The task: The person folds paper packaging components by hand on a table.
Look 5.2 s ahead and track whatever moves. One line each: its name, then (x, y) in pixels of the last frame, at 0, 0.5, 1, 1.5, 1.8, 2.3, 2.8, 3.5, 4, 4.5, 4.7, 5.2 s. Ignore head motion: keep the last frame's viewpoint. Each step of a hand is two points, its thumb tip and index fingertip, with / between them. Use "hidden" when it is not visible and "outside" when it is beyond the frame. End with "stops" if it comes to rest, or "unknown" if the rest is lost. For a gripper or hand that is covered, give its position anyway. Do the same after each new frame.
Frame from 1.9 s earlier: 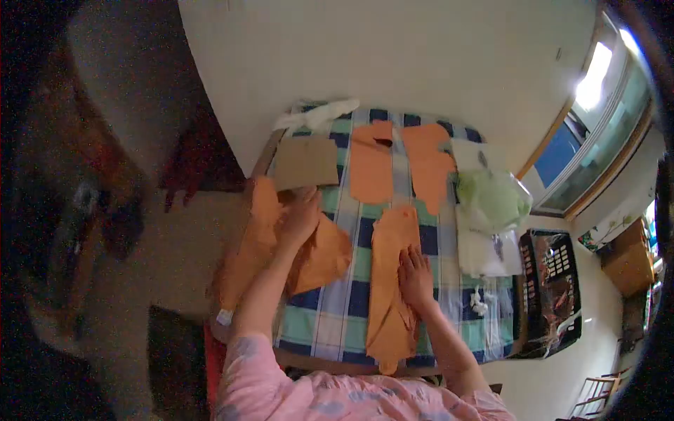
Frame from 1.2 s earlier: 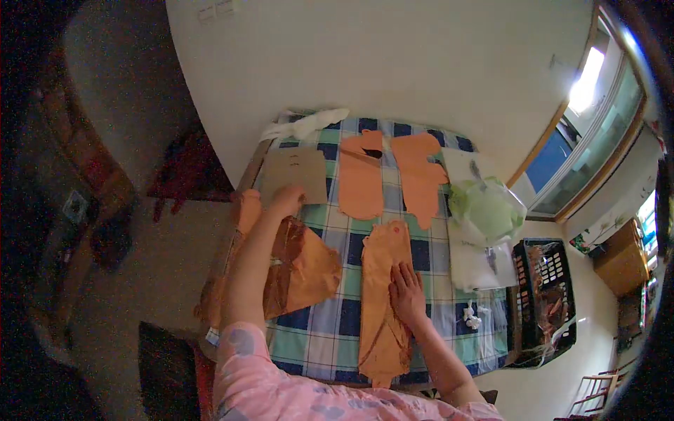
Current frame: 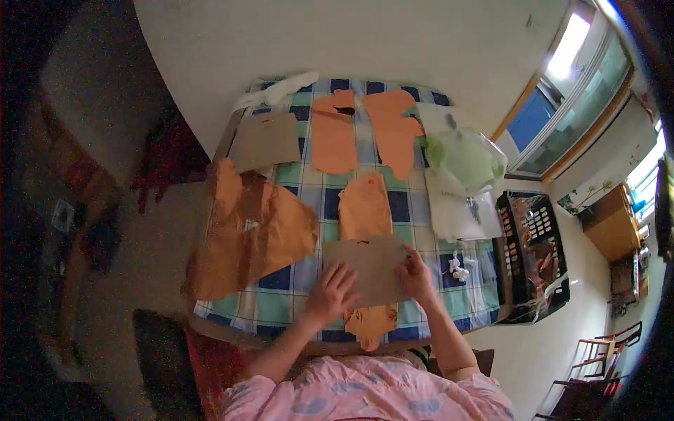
long copper foil sheet: (366, 226) (366, 226) (367, 225) (369, 226) (369, 280) (369, 287) (369, 288) (367, 290) (369, 294) (365, 299) (368, 300) (374, 288)
brown cardboard sheet: (366, 272) (367, 274) (333, 258) (333, 258) (333, 258) (333, 258) (333, 258) (333, 258) (333, 258) (349, 269) (354, 272) (367, 280)
left hand: (357, 297)/(356, 275) (362, 289)/(359, 267) (365, 289)/(365, 265) (368, 289)/(366, 265) (368, 291)/(371, 269) (366, 292)/(368, 270) (351, 287)/(350, 268) (336, 290)/(335, 269) (336, 289)/(335, 270) (342, 269)/(340, 252) (357, 261)/(358, 243) (357, 268)/(356, 244)
right hand: (398, 269)/(404, 245) (393, 279)/(393, 259) (385, 210)/(390, 208) (396, 233)/(398, 225) (406, 283)/(398, 276) (373, 253)/(371, 235) (382, 268)/(375, 252) (365, 255)/(359, 236) (369, 271)/(362, 254) (364, 278)/(361, 261) (365, 279)/(362, 262) (399, 245)/(403, 245)

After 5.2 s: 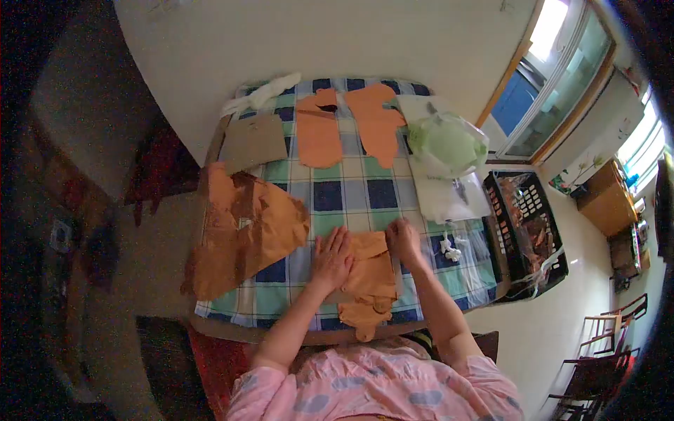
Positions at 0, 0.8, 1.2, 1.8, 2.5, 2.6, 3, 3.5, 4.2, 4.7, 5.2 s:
long copper foil sheet: (368, 274) (373, 252) (372, 253) (370, 252) (371, 259) (371, 259) (371, 259) (372, 258) (364, 240) (358, 237) (360, 235)
brown cardboard sheet: (360, 266) (363, 247) (359, 248) (360, 247) (361, 252) (361, 252) (362, 251) (369, 251) (394, 253) (424, 278) (391, 298)
left hand: (349, 256)/(347, 232) (358, 236)/(347, 215) (357, 235)/(347, 214) (356, 229)/(349, 212) (380, 231)/(378, 213) (381, 230)/(378, 211) (385, 235)/(379, 212) (386, 238)/(383, 218) (377, 225)/(375, 204) (322, 224)/(319, 210) (345, 263)/(351, 251)
right hand: (389, 230)/(393, 230) (386, 218)/(390, 215) (390, 233)/(394, 232) (385, 229)/(382, 219) (389, 243)/(397, 233) (388, 243)/(396, 233) (394, 253)/(402, 246) (404, 246)/(410, 243) (427, 252)/(430, 251) (465, 274)/(466, 273) (429, 290)/(429, 289)

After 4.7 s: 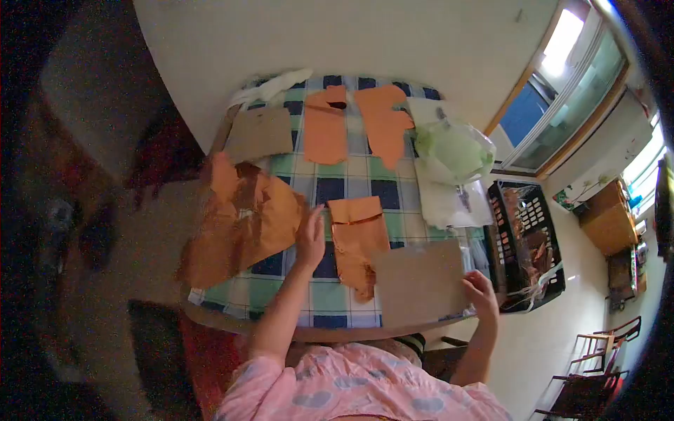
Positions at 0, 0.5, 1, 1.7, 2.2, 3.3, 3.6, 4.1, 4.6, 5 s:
long copper foil sheet: (358, 237) (360, 235) (359, 235) (359, 235) (359, 234) (357, 224) (358, 223) (356, 222) (358, 220) (372, 264)
brown cardboard sheet: (421, 282) (386, 300) (378, 302) (383, 300) (385, 302) (363, 280) stops
left hand: (323, 220)/(321, 206) (343, 262)/(349, 250) (341, 265)/(347, 250) (342, 261)/(343, 242) (340, 262)/(343, 248) (334, 252)/(330, 235) (337, 224)/(328, 222) (337, 229)/(327, 229) (339, 228)/(334, 227) (341, 264)/(342, 260)
right hand: (463, 281)/(463, 281) (425, 295)/(425, 294) (387, 248)/(393, 250) (398, 277)/(400, 271) (394, 276)/(395, 265) (357, 278)/(351, 262) (359, 279)/(351, 259) (373, 278)/(370, 260) (377, 278)/(375, 257) (376, 281)/(377, 260)

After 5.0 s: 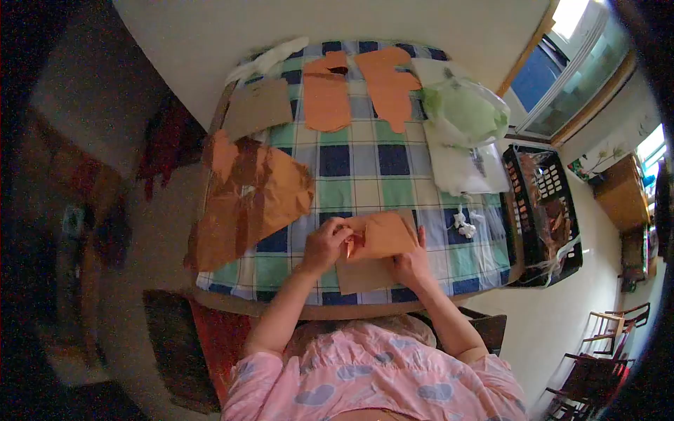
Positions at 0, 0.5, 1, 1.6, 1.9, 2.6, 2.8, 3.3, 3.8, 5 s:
long copper foil sheet: (380, 236) (377, 239) (368, 244) (371, 247) (378, 243) stops
left hand: (347, 237)/(348, 232) (344, 241)/(349, 234) (331, 225)/(325, 221) (357, 225)/(354, 206) (370, 245)/(361, 221) (369, 247)/(361, 222) (368, 246)/(360, 221) (370, 250)/(365, 223) (372, 250)/(367, 222) (379, 253)/(377, 230)
right hand: (386, 254)/(386, 232) (423, 221)/(417, 209) (375, 234)/(369, 212) (379, 241)/(370, 224) (393, 225)/(392, 210) (402, 213)/(403, 209) (405, 213)/(403, 210) (402, 216)/(402, 212) (402, 215)/(403, 210) (390, 237)/(385, 220)

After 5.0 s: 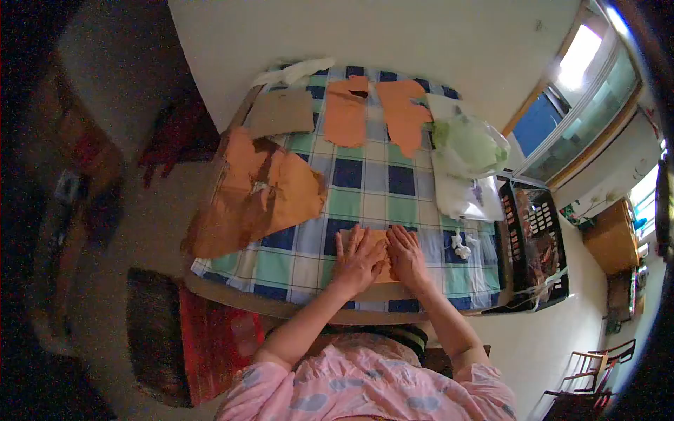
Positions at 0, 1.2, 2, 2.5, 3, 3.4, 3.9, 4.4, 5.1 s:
long copper foil sheet: (380, 256) (374, 256) (374, 256) (374, 256) (378, 256) (376, 255) (379, 255) (375, 258) (403, 224)
brown cardboard sheet: (379, 279) (379, 279) (379, 279) (375, 270) (410, 277) (451, 193) (384, 203) stops
left hand: (381, 263)/(381, 242) (342, 245)/(344, 234) (346, 249)/(348, 234) (343, 252)/(354, 238) (354, 263)/(352, 239) (357, 281)/(343, 245) (364, 253)/(349, 222) (351, 221)/(354, 204) (352, 237)/(352, 225)
right hand: (393, 249)/(391, 233) (389, 247)/(390, 232) (386, 260)/(390, 230) (393, 251)/(400, 232) (443, 273)/(448, 271) (483, 224)/(485, 221) (414, 242)/(418, 236) (412, 238)/(415, 234) (428, 209)/(427, 211)

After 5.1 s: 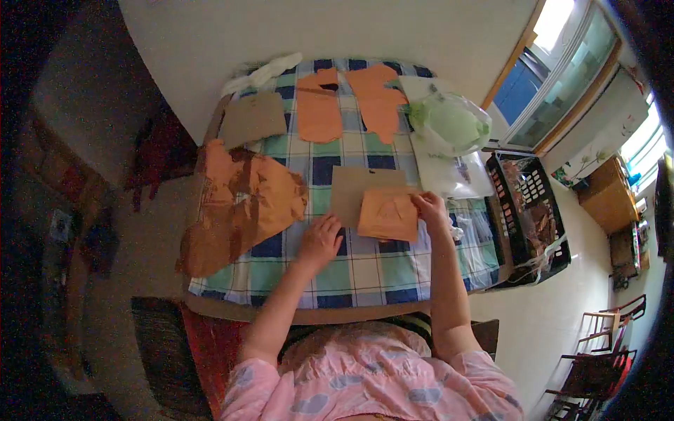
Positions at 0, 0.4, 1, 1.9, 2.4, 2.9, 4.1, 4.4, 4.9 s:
long copper foil sheet: (389, 214) (375, 210) (364, 259) (353, 250) (353, 250) (359, 249) (365, 247) (364, 246) (359, 237)
brown cardboard sheet: (364, 196) (365, 205) (357, 247) (349, 246) (350, 247) (356, 245) stops
left hand: (338, 234)/(337, 222) (329, 208)/(325, 201) (339, 248)/(333, 234) (326, 236)/(326, 229) (331, 232)/(329, 224) (360, 250)/(345, 223) (371, 280)/(367, 236) (363, 272)/(366, 238) (343, 235)/(352, 234)
right hand: (412, 194)/(412, 196) (407, 201)/(412, 195) (395, 233)/(393, 230) (367, 239)/(364, 223) (370, 245)/(358, 228) (368, 241)/(369, 222) (401, 287)/(386, 274) (397, 271)/(384, 257) (405, 282)/(383, 272)

